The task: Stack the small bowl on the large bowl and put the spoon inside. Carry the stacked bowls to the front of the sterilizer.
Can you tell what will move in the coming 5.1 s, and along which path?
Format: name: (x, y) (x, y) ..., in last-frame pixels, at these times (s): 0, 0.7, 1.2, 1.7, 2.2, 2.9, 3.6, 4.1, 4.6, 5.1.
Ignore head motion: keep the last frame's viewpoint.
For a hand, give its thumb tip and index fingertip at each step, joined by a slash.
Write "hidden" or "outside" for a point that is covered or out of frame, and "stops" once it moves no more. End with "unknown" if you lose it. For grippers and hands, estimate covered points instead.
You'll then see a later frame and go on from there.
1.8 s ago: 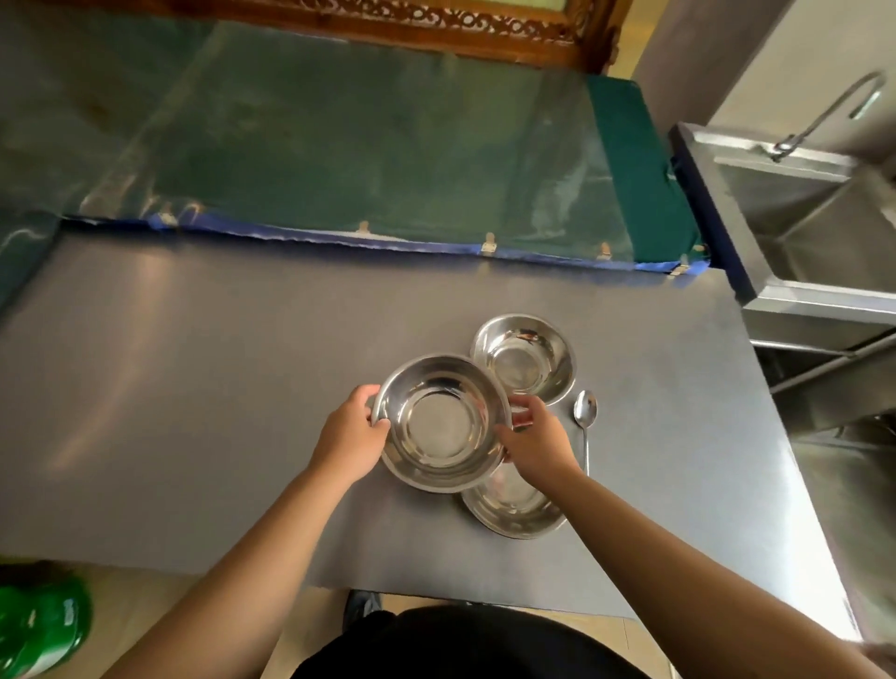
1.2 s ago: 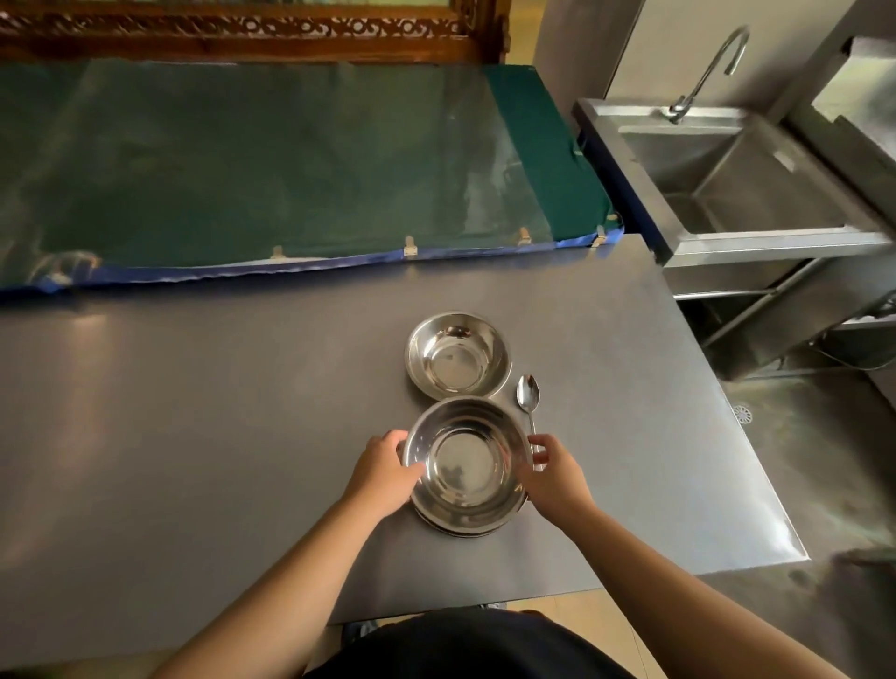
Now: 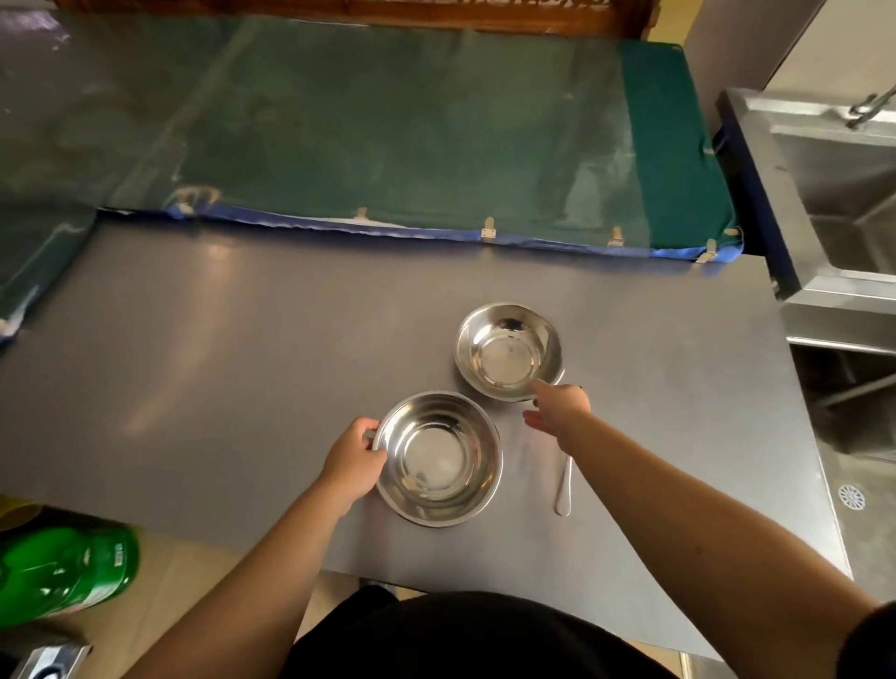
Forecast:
steel bowl: (437, 458) (420, 392) (454, 416) (458, 419) (463, 423) (465, 423) (464, 422) (463, 423) (466, 424) (476, 436)
steel bowl: (508, 351) (497, 393) hidden hidden hidden hidden hidden hidden hidden hidden
metal spoon: (567, 473) (567, 473) (567, 473) (567, 473) (572, 445) (538, 427) (456, 432) (469, 435) (478, 439) (483, 457)
left hand: (377, 455)/(386, 433) (359, 412)/(360, 381) (396, 422)/(402, 393) (396, 423)/(405, 387) (401, 434)/(430, 403) (427, 435)/(407, 393) (424, 451)/(404, 402) (424, 436)/(404, 390) (403, 418)/(406, 385) (408, 418)/(427, 392)
right hand: (529, 383)/(532, 399) (516, 430)/(535, 405) (510, 460)/(508, 432) (519, 453)/(515, 440) (568, 456)/(578, 462) (538, 436)/(540, 439) (474, 442)/(478, 448) (494, 419)/(495, 400) (521, 417)/(521, 402) (536, 442)/(537, 419)

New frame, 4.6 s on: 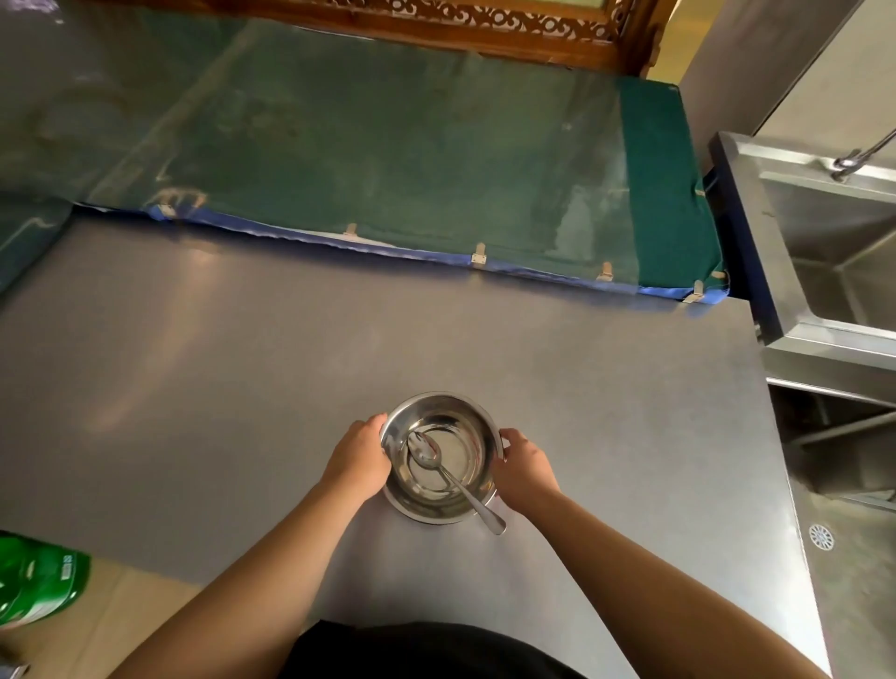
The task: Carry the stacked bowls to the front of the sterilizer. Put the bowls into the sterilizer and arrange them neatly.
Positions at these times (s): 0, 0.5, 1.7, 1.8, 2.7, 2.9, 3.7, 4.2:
steel bowl: (441, 456) (450, 471) outside hidden hidden hidden hidden hidden
metal spoon: (451, 477) (453, 500) hidden hidden hidden hidden hidden hidden
left hand: (376, 447)/(381, 412) (380, 449)/(402, 422) outside unknown
right hand: (498, 453)/(499, 435) (511, 482)/(513, 457) unknown

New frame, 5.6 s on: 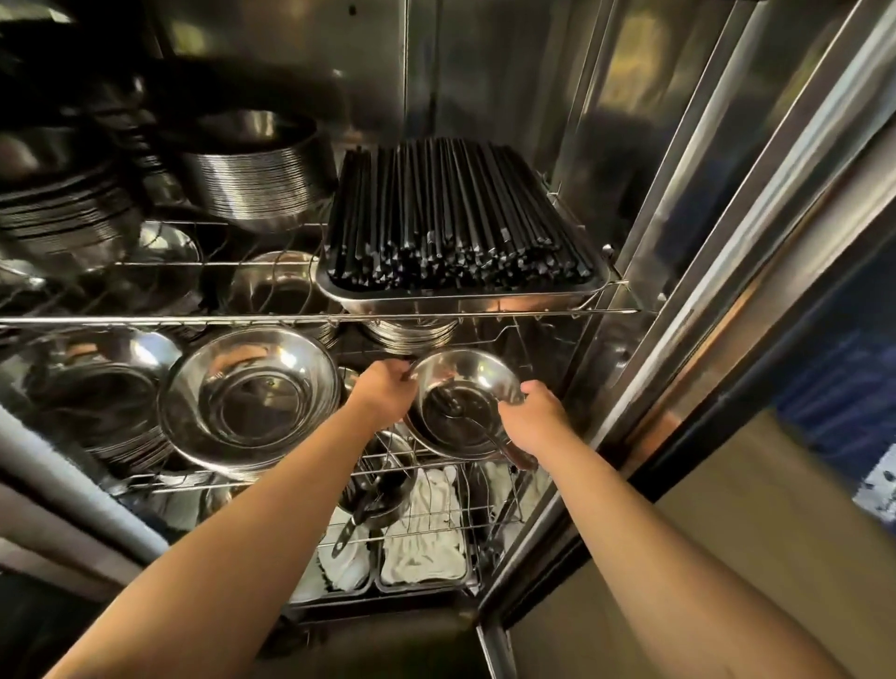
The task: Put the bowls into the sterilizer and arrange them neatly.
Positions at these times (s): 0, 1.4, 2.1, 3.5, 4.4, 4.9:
metal spoon: (490, 430) (458, 402) (398, 531) (372, 513) hidden hidden
left hand: (420, 378)/(419, 377) (368, 514)/(356, 458) (329, 524)/(350, 457) (362, 524)/(354, 453) (460, 437)/(434, 379) (448, 458)/(406, 396)
right hand: (503, 401)/(519, 388) (478, 423)/(465, 403) (425, 542)/(412, 530) (384, 516)/(385, 502) (476, 420)/(515, 376) (460, 434)/(500, 388)

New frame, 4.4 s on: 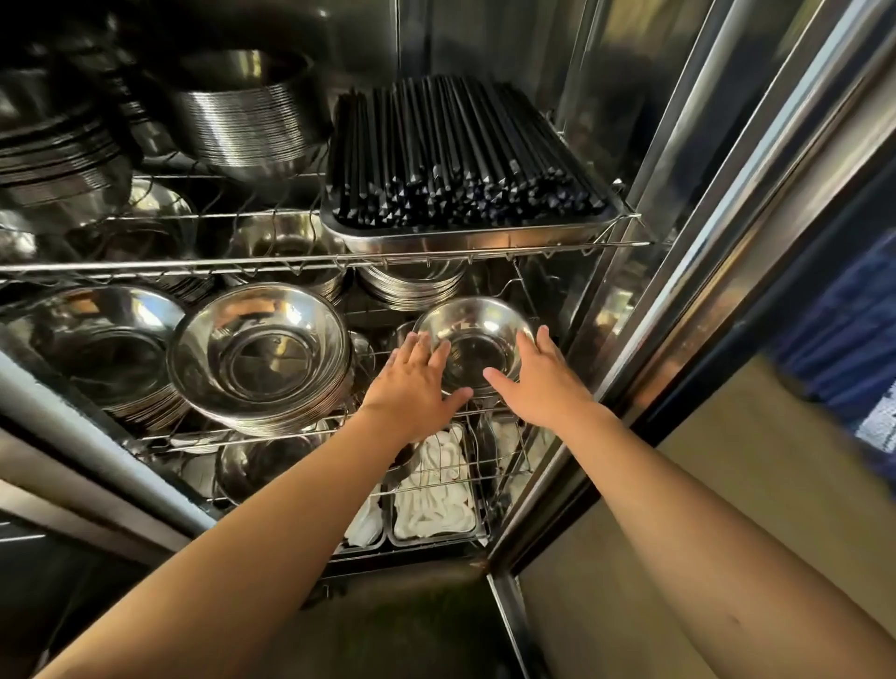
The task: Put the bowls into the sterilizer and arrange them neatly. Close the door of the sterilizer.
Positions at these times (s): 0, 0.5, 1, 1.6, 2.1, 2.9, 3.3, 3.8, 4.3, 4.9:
steel bowl: (472, 346) (455, 353) (430, 361) (423, 362) stops
glass sterilizer door with handle: (770, 469) (770, 469) (770, 469) (770, 469) (770, 469) (770, 469) (770, 469) outside outside outside
left hand: (470, 386)/(442, 332) (459, 408)/(414, 350) (444, 416)/(399, 354) (420, 412)/(394, 369) (414, 420)/(394, 368) (635, 566)/(623, 488) unknown
right hand: (486, 370)/(523, 326) (470, 384)/(507, 339) (447, 387)/(480, 341) (443, 363)/(471, 328) (450, 378)/(475, 334) outside/(857, 630) unknown

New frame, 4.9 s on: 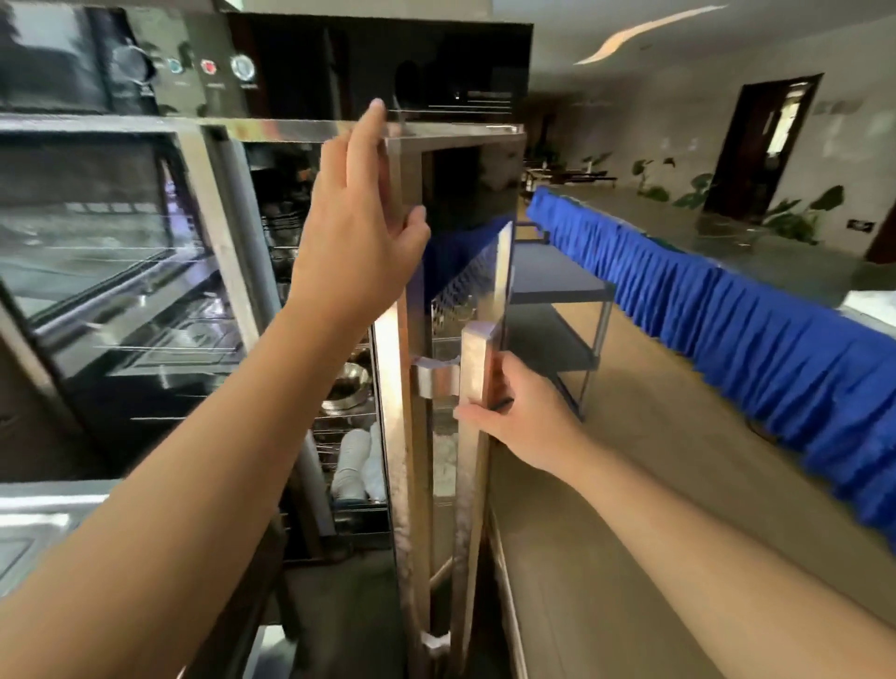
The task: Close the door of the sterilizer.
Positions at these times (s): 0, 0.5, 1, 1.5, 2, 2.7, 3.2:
glass sterilizer door with handle: (451, 378) (412, 343) (421, 316) (431, 300) (426, 299) (423, 296) (430, 302)
left hand: (421, 206)/(373, 105) (284, 272)/(254, 239) (239, 271)/(241, 264) (239, 262)/(216, 243) (253, 267)/(221, 240) (252, 278)/(224, 249) (246, 280)/(223, 243)
right hand: (455, 407)/(465, 356) (300, 387)/(319, 390) (240, 336)/(251, 349) (235, 324)/(250, 334) (250, 329)/(257, 330) (259, 316)/(262, 319) (258, 322)/(265, 331)

